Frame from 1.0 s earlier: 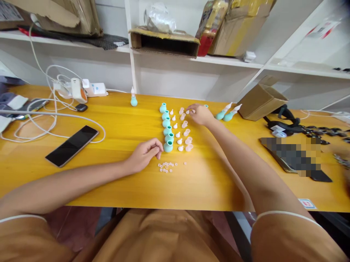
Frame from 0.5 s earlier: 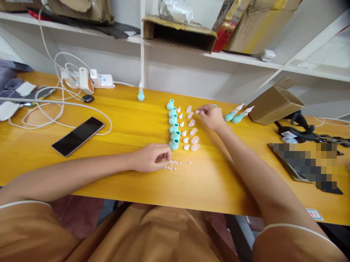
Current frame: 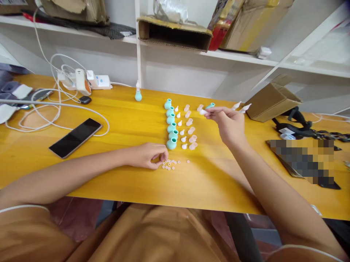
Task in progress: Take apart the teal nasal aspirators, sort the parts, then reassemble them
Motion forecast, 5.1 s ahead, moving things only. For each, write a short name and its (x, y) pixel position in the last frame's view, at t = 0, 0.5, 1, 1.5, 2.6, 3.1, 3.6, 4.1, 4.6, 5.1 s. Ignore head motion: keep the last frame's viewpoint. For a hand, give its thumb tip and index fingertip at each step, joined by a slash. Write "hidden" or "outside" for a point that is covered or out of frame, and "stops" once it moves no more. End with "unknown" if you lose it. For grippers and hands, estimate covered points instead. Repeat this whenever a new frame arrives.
white nozzle tip: (203, 112) (180, 133) (173, 150) (173, 152) (171, 159) (174, 157) (174, 157) (175, 157) (205, 125) (200, 131)
left hand: (159, 163)/(164, 162) (165, 149)/(161, 146) (168, 153)/(160, 149) (170, 157)/(160, 151) (171, 167)/(162, 157) (170, 160)/(163, 153) (170, 159)/(162, 152) (170, 160)/(163, 156) (167, 152)/(162, 154) (166, 158)/(161, 159)
right hand: (212, 111)/(207, 111) (191, 133)/(185, 133) (182, 147)/(177, 149) (181, 149)/(176, 150) (178, 154)/(173, 157) (180, 152)/(176, 155) (181, 153)/(177, 155) (180, 152)/(176, 156) (214, 124)/(209, 125) (208, 129)/(203, 131)

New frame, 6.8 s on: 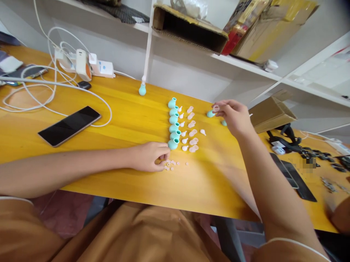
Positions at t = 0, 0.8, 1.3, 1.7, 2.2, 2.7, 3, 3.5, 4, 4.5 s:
clear plastic aspirator chamber: (216, 108) (187, 157) (187, 157) (190, 155) (189, 156) (185, 154) (186, 153) (190, 153) (193, 152) (194, 153)
left hand: (161, 163)/(164, 162) (161, 162)/(162, 162) (160, 162)/(161, 162) (160, 162)/(161, 161) (170, 157)/(167, 154) (165, 161)/(166, 163) (168, 162)/(170, 164) (169, 163)/(167, 167) (168, 162)/(170, 165) (170, 160)/(173, 160)
right hand: (219, 104)/(215, 107) (187, 158)/(179, 152) (182, 158)/(178, 153) (185, 155)/(178, 154) (185, 155)/(179, 156) (180, 156)/(176, 153) (182, 155)/(177, 150) (183, 155)/(179, 149) (188, 151)/(181, 149) (190, 154)/(182, 149)

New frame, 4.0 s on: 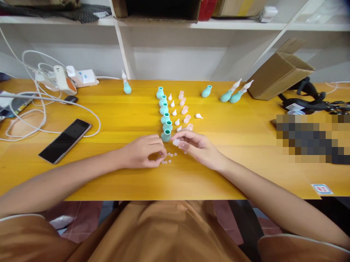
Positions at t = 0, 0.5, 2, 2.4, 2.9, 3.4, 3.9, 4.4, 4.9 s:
clear plastic aspirator chamber: (178, 143) (178, 144) (172, 153) (172, 151) (173, 153) (172, 157) (171, 158) (172, 158) (170, 155)
left hand: (162, 157)/(164, 159) (161, 155)/(163, 155) (167, 154)/(168, 153) (167, 155)/(168, 152) (169, 159)/(166, 155) (168, 163)/(162, 155) (167, 164)/(161, 155) (169, 164)/(161, 155) (169, 164)/(164, 154)
right hand: (176, 142)/(171, 141) (178, 144)/(171, 142) (170, 158)/(171, 150) (172, 157)/(172, 147) (171, 159)/(171, 152) (171, 163)/(170, 156) (171, 163)/(169, 156) (171, 165)/(168, 158) (172, 163)/(170, 156)

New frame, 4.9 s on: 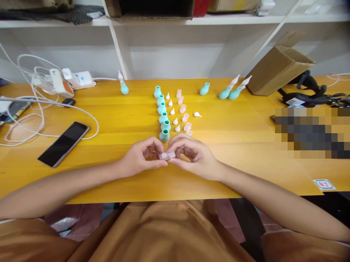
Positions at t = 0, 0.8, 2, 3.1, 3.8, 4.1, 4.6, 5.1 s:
white nozzle tip: (197, 114) (196, 113) (176, 149) (172, 152) (170, 154) (169, 153) (167, 153) (167, 157)
clear plastic aspirator chamber: (168, 155) (165, 155) (165, 151) (162, 152) (161, 154) (160, 153) (160, 154) (160, 157)
left hand: (167, 165)/(162, 154) (164, 161)/(159, 155) (164, 157)/(160, 151) (164, 158)/(162, 150) (165, 160)/(161, 153) (165, 159)/(159, 155) (166, 159)/(160, 156) (165, 162)/(159, 161)
right hand: (170, 164)/(168, 157) (195, 115)/(195, 113) (177, 156)/(173, 149) (173, 158)/(173, 153) (172, 158)/(169, 154) (171, 157)/(169, 154) (171, 157)/(171, 158) (171, 160)/(169, 160)

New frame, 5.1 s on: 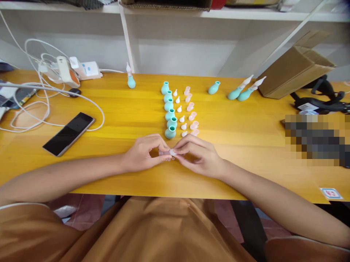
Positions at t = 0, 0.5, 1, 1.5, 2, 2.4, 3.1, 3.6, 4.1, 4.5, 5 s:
white nozzle tip: (173, 153) (173, 155) (173, 154) (175, 149) (176, 154) (199, 117) (249, 79) (215, 84) (213, 77) (177, 146) (195, 132)
clear plastic aspirator chamber: (165, 153) (166, 154) (165, 154) (165, 148) (167, 152) (187, 120) (240, 86) (208, 88) (205, 81) (168, 152) (186, 135)
teal aspirator bulb: (214, 88) (214, 88) (214, 88) (214, 88) (214, 88) (214, 88) (214, 88) (215, 89) (211, 85) (167, 145) (165, 147)
left hand: (171, 158)/(164, 157) (171, 159)/(163, 157) (172, 159)/(164, 157) (170, 152)/(166, 146) (172, 158)/(169, 150) (160, 143)/(166, 135) (163, 149)/(166, 152) (164, 153)/(167, 157) (164, 151)/(167, 153) (169, 159)/(165, 138) (161, 154)/(164, 140)
right hand: (177, 157)/(175, 157) (176, 158)/(176, 158) (177, 158)/(176, 158) (192, 143)/(187, 147) (179, 154)/(192, 161) (202, 109)/(221, 127) (247, 72)/(248, 87) (220, 73)/(219, 89) (217, 64)/(212, 83) (180, 127)/(168, 142) (202, 117)/(199, 137)

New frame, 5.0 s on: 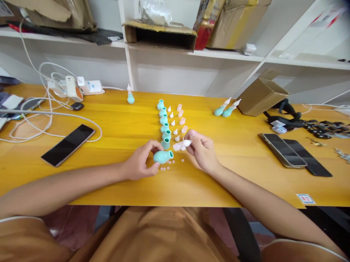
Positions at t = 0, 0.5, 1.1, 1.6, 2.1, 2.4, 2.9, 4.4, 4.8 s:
clear plastic aspirator chamber: (179, 146) (179, 151) (179, 151) (182, 149) (183, 154) stops
teal aspirator bulb: (162, 156) (163, 155) (166, 156) (169, 156) (170, 159) stops
left hand: (158, 164)/(161, 151) (161, 162)/(163, 150) (165, 164)/(171, 151) (168, 164)/(172, 150) (168, 169)/(175, 154) stops
right hand: (192, 131)/(191, 148) (192, 139)/(192, 153) (184, 141)/(181, 152) (187, 141)/(179, 148) (188, 145)/(187, 154) (187, 146)/(190, 155) (187, 149)/(186, 157) (185, 148)/(184, 157) (186, 149)/(183, 156)

